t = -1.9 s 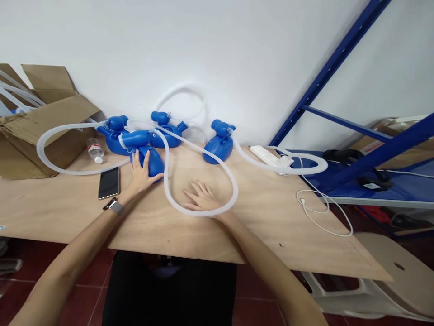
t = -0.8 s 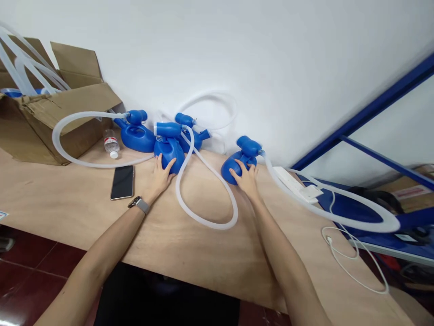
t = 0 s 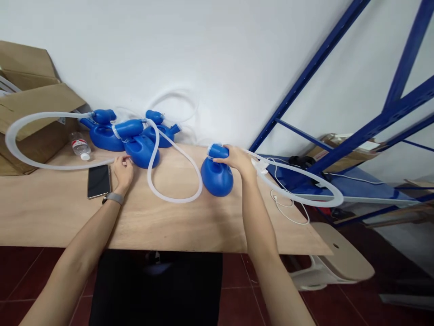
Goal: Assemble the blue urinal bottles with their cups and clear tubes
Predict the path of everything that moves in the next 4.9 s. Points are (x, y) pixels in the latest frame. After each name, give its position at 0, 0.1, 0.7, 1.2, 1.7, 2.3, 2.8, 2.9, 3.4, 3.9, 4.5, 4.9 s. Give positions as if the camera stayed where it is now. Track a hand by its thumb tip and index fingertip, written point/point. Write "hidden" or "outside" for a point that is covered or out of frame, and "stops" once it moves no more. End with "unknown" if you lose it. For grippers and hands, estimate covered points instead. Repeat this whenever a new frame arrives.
blue urinal cup with handle: (219, 152) (217, 152) (193, 146) (207, 144) (206, 152) (212, 152) (201, 149) (194, 150) (177, 137) (179, 133) (179, 136) (182, 134)
clear corrugated tube: (313, 203) (315, 202) (276, 198) (272, 192) (278, 197) (282, 190) (258, 181) (250, 172) (240, 158) (234, 154) (239, 155) (253, 165)
white round cup lid: hidden hidden (180, 143) (171, 140) (171, 165) (171, 165) hidden hidden hidden hidden hidden hidden
white plastic ring: hidden hidden hidden (196, 140) (193, 150) (180, 156) (170, 170) stops
left hand: (127, 160)/(131, 157) (126, 159)/(130, 157) (185, 137)/(184, 148) (166, 130)/(164, 143) (184, 153)/(184, 155) (181, 164)/(174, 164) (192, 157)/(194, 138) (191, 150)/(190, 138) (171, 133)/(168, 121) (174, 132)/(168, 120) (174, 129)/(168, 123) (174, 125)/(166, 120)
right hand: (214, 159)/(224, 145) (211, 161)/(218, 148) (191, 154)/(190, 139) (201, 154)/(203, 139) (200, 161)/(201, 147) (208, 163)/(207, 148) (196, 162)/(199, 138) (191, 161)/(194, 137) (196, 143)/(195, 146) (199, 139)/(195, 142) (190, 146)/(188, 140) (189, 145)/(205, 153)

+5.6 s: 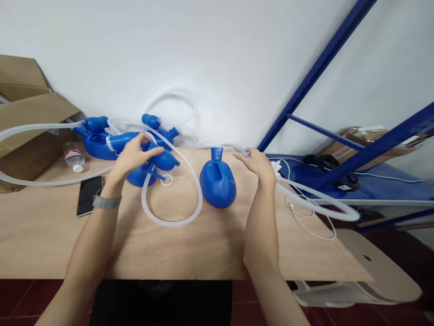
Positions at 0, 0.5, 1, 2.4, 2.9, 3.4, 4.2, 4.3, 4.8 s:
blue urinal bottle: (218, 183) (218, 186) (211, 203) (226, 205) (226, 202) (230, 197) stops
blue urinal cup with handle: (161, 159) (166, 196) (166, 199) (166, 199) (166, 199) (163, 198) (179, 208) (180, 208) (178, 193)
clear corrugated tube: (342, 216) (311, 221) stops
left hand: (163, 149)/(154, 144) (172, 181)/(167, 179) (195, 169)/(198, 158) (206, 173)/(188, 176) (180, 167)/(166, 178) (159, 179)/(154, 189) (160, 191)/(178, 185) (164, 192)/(178, 185) (163, 182)/(170, 178)
right hand: (233, 153)/(241, 156) (213, 160)/(216, 155) (197, 174)/(204, 173) (199, 187)/(194, 171) (206, 186)/(200, 170) (162, 208)/(165, 187) (180, 219)/(178, 199) (179, 216)/(178, 198) (180, 202)/(179, 186)

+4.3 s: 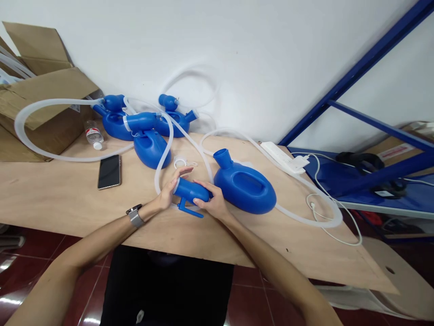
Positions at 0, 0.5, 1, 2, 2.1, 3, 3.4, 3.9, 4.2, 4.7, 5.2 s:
blue urinal bottle: (244, 187) (244, 187) (256, 183) (246, 188) (244, 187) (244, 183) stops
blue urinal cup with handle: (192, 191) (190, 177) (193, 178) (193, 178) (193, 178) (193, 179) (196, 180) (194, 187) (195, 189) (196, 195) (188, 180)
white round cup lid: hidden hidden (182, 158) (182, 158) (182, 158) (186, 169) (183, 172) (177, 180) (179, 182) (180, 190) (174, 180)
small metal hook clip: (193, 164) (193, 164) (193, 164) (193, 164) (193, 164) (193, 164) (193, 164) (193, 164) (193, 164) (195, 177) (189, 168)
left hand: (177, 174)/(192, 169) (176, 165)/(183, 162) (187, 154)/(188, 144) (223, 165)/(228, 160) (224, 164)/(229, 160) unknown
right hand: (191, 199)/(190, 181) (192, 185)/(192, 170) (230, 164)/(238, 156) (219, 170)/(221, 164) (219, 170)/(221, 165) (188, 196)/(190, 178) (206, 186)/(201, 174) (217, 179)/(199, 179) (211, 187)/(196, 181) (194, 196)/(192, 184) (202, 184)/(208, 171)

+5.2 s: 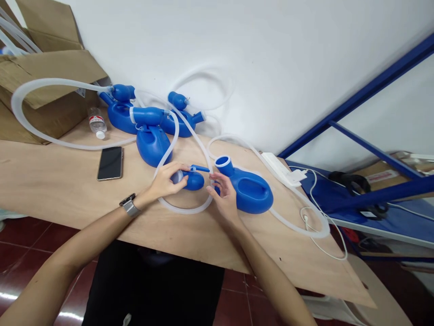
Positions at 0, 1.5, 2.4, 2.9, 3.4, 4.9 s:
blue urinal cup with handle: (191, 180) (203, 189) (203, 191) (206, 191) (202, 191) (201, 165)
small metal hook clip: (193, 168) (203, 187) (201, 183) (204, 182) (201, 182) hidden
left hand: (188, 178)/(193, 172) (198, 196)/(203, 194) (195, 192)/(201, 191) (196, 192)/(206, 190) (195, 190)/(204, 188) (200, 181)/(208, 174)
right hand: (206, 186)/(213, 173) (208, 186)/(204, 186) (207, 188)/(198, 183) (209, 188)/(200, 183) (211, 190)/(199, 184) (254, 166)/(250, 165)

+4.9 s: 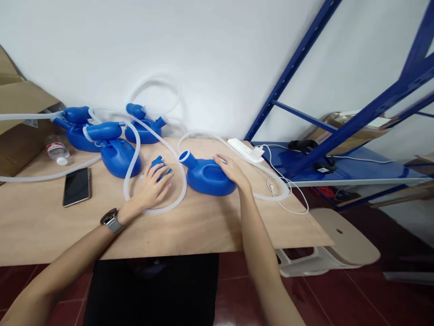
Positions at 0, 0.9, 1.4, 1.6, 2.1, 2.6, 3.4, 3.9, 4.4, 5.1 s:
clear corrugated tube: (284, 195) (281, 193) (285, 192) (283, 191) (280, 189) (280, 187) (285, 182) (284, 185) (282, 188) (276, 188)
left hand: (168, 183)/(174, 174) (206, 143)/(205, 142) (161, 145)/(164, 144) (164, 143)/(168, 145) (183, 157)/(188, 151) (189, 161)/(188, 150) (198, 167)/(195, 151) (195, 170)/(200, 159) (199, 163)/(197, 162) (195, 160)/(198, 160)
right hand: (213, 157)/(213, 157) (215, 161)/(216, 166) (215, 158)/(213, 163) (216, 159)/(213, 164) (215, 158)/(213, 163) (216, 159)/(215, 164) (216, 158)/(214, 166) (215, 160)/(212, 164) (199, 165)/(202, 163) (195, 167)/(201, 161)

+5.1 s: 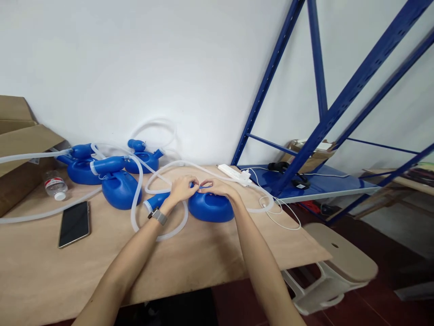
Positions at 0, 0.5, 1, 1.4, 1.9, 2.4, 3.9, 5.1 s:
blue urinal bottle: (211, 205) (205, 204) (214, 201) (205, 197) stops
blue urinal cup with handle: (157, 202) (157, 202) (157, 202) (157, 202) (160, 192) (156, 163) (171, 165) (168, 158)
clear corrugated tube: (270, 206) (267, 205) (270, 204) (268, 203) (265, 203) (256, 181) (241, 171) (265, 165)
left hand: (196, 185)/(198, 186) (197, 185)/(199, 184) (198, 187)/(199, 180) (169, 183)/(166, 179) (159, 203)/(159, 190) (159, 173)/(157, 153) (183, 174)/(177, 152) (176, 162)/(164, 144)
right hand: (196, 192)/(200, 187) (198, 192)/(198, 187) (198, 190)/(196, 185) (192, 179)/(195, 173) (224, 200)/(216, 195) (215, 166)/(210, 165) (202, 161)/(197, 161) (217, 153)/(202, 153)

